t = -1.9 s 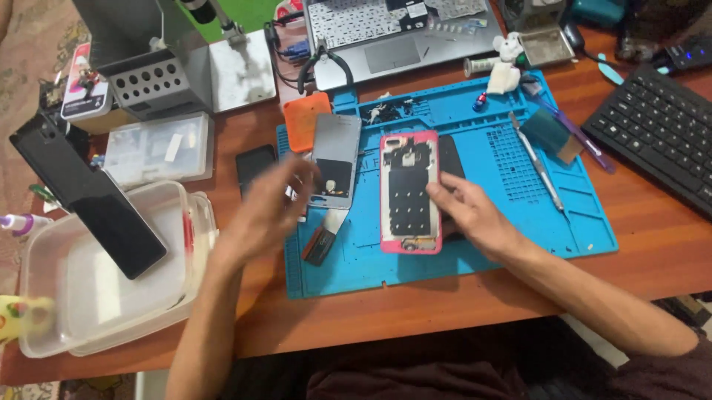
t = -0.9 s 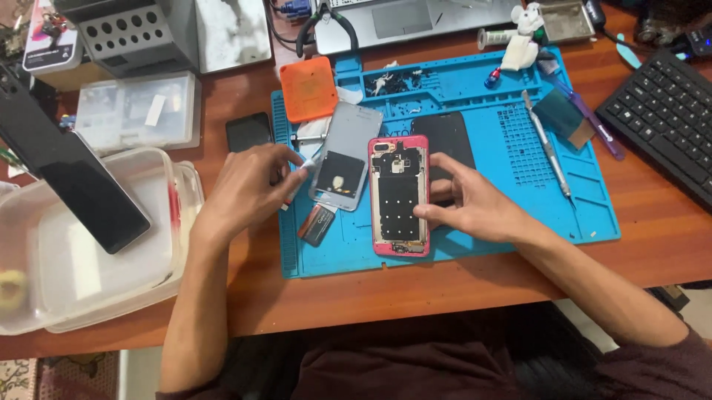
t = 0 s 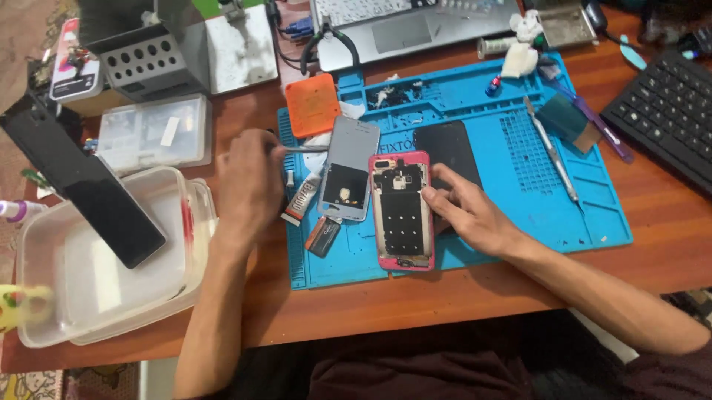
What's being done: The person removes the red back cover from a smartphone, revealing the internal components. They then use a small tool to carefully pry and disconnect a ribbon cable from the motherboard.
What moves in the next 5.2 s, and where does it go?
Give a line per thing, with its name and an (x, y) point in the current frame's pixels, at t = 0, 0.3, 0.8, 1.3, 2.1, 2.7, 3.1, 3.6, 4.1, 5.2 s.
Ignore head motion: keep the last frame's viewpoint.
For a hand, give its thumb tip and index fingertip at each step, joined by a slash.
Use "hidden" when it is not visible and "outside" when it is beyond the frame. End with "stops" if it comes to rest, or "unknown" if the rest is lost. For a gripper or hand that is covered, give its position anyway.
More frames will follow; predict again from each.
metal tweezers: (300, 149) (267, 141) (352, 195) (357, 192) (364, 195) hidden hidden hidden hidden hidden
left hand: (281, 148)/(275, 145) (245, 126)/(240, 130) (342, 203)/(351, 196) (346, 203)/(352, 198) (350, 202)/(364, 203) (397, 205)/(412, 210) (392, 199)/(403, 207) (401, 199)/(411, 193) (397, 206)/(403, 195) (393, 203)/(402, 190)
right hand: (417, 185)/(404, 179) (416, 182)/(400, 167) (412, 204)/(403, 170) (413, 203)/(402, 175) (411, 202)/(403, 175) (420, 202)/(417, 195) (415, 203)/(407, 193) (416, 205)/(405, 185) (417, 206)/(402, 179) (423, 201)/(411, 162)

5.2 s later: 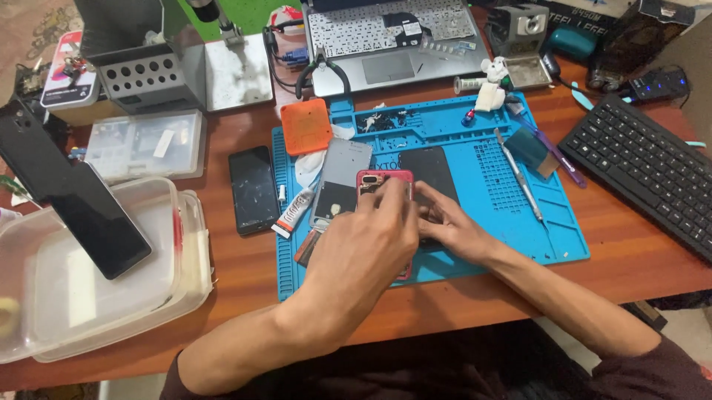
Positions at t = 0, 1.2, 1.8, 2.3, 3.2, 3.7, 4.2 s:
left hand: (384, 216)/(393, 204) (374, 213)/(378, 210) (335, 223)/(362, 210) (334, 202)/(359, 197) (319, 211)/(356, 201) (329, 234)/(347, 212) (339, 225)/(352, 206)
right hand: (409, 219)/(398, 184) (406, 219)/(391, 192) (409, 219)/(390, 193) (412, 215)/(401, 178) (407, 220)/(402, 220) (401, 220)/(395, 217) (402, 219)/(395, 216)

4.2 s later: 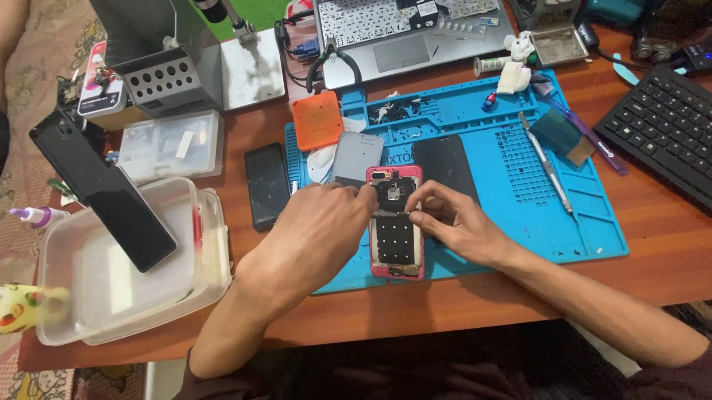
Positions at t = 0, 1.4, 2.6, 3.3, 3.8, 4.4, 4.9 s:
left hand: (342, 221)/(356, 201) (393, 208)/(371, 206) (358, 211)/(388, 201) (368, 210)/(390, 197) (381, 216)/(398, 202) (401, 206)/(406, 206) (397, 215)/(423, 197)
right hand: (408, 214)/(401, 210) (413, 213)/(405, 162) (412, 212)/(407, 155) stops

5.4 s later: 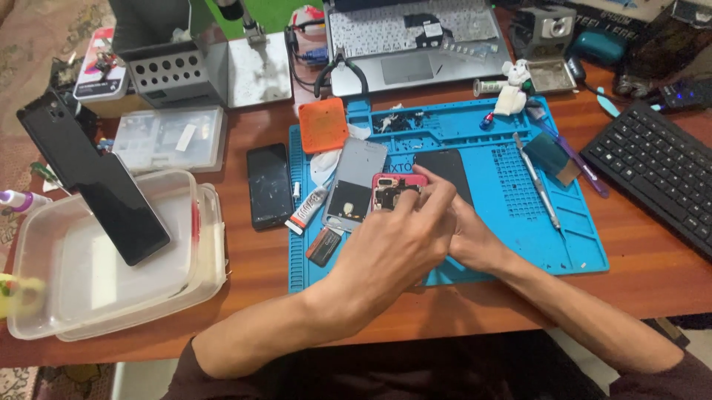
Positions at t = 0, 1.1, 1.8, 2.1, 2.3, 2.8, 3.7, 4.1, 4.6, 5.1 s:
left hand: (420, 211)/(424, 216) (388, 240)/(424, 215) (389, 232)/(423, 214) (399, 209)/(404, 221) (380, 228)/(409, 216) (375, 211)/(383, 216) (385, 216)/(384, 216) (373, 218)/(385, 218) (405, 205)/(414, 209) (407, 199)/(409, 210)
right hand: (410, 233)/(404, 192) (417, 224)/(408, 185) (420, 227)/(410, 184) (420, 231)/(412, 184) (420, 232)/(408, 183) (421, 223)/(409, 187) (419, 231)/(407, 185) (421, 225)/(408, 185) (416, 236)/(409, 184) (415, 236)/(408, 188)

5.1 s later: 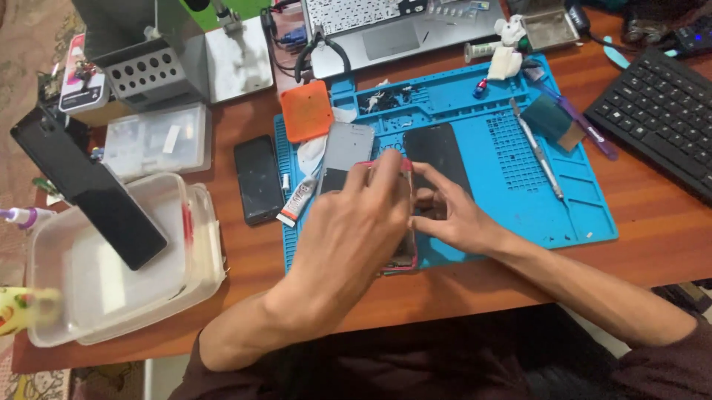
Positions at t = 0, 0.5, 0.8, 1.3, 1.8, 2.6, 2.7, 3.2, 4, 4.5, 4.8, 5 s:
metal tweezers: hidden (386, 190) (377, 183) (365, 181) (360, 189) (351, 182) (351, 181) hidden hidden hidden hidden hidden
left hand: (383, 182)/(385, 194) (373, 196)/(361, 194) (356, 185)/(361, 179) (339, 193)/(349, 180) (352, 195)/(339, 195) (346, 193)/(322, 196) (350, 193)/(320, 198) (323, 196)/(336, 206) (383, 198)/(360, 222) (347, 203)/(367, 205) (367, 199)/(355, 207) (349, 201)/(352, 208)

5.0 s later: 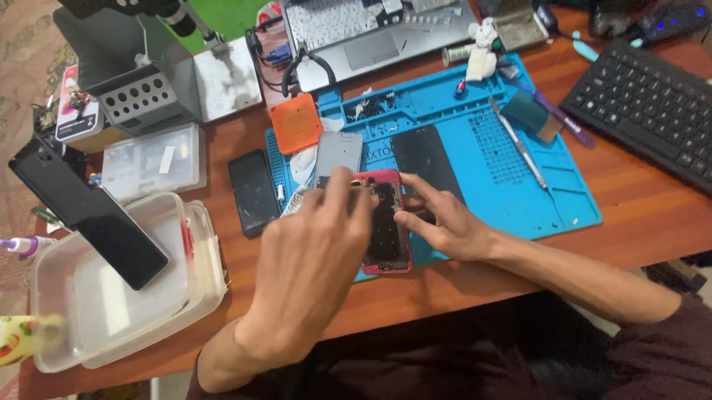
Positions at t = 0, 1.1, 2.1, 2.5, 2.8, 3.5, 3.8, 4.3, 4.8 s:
left hand: (341, 203)/(344, 209) (335, 200)/(341, 202) (313, 214)/(336, 205) (324, 214)/(348, 208) (336, 215)/(358, 205) (354, 224)/(370, 206) (332, 215)/(357, 210) (312, 213)/(307, 217) (296, 216)/(308, 224)
right hand: (396, 215)/(380, 178) (397, 209)/(378, 175) (397, 206)/(382, 179) (397, 204)/(380, 179) (400, 202)/(379, 178) (396, 206)/(378, 177) (402, 194)/(382, 177) (393, 212)/(381, 177) (392, 211)/(380, 177)

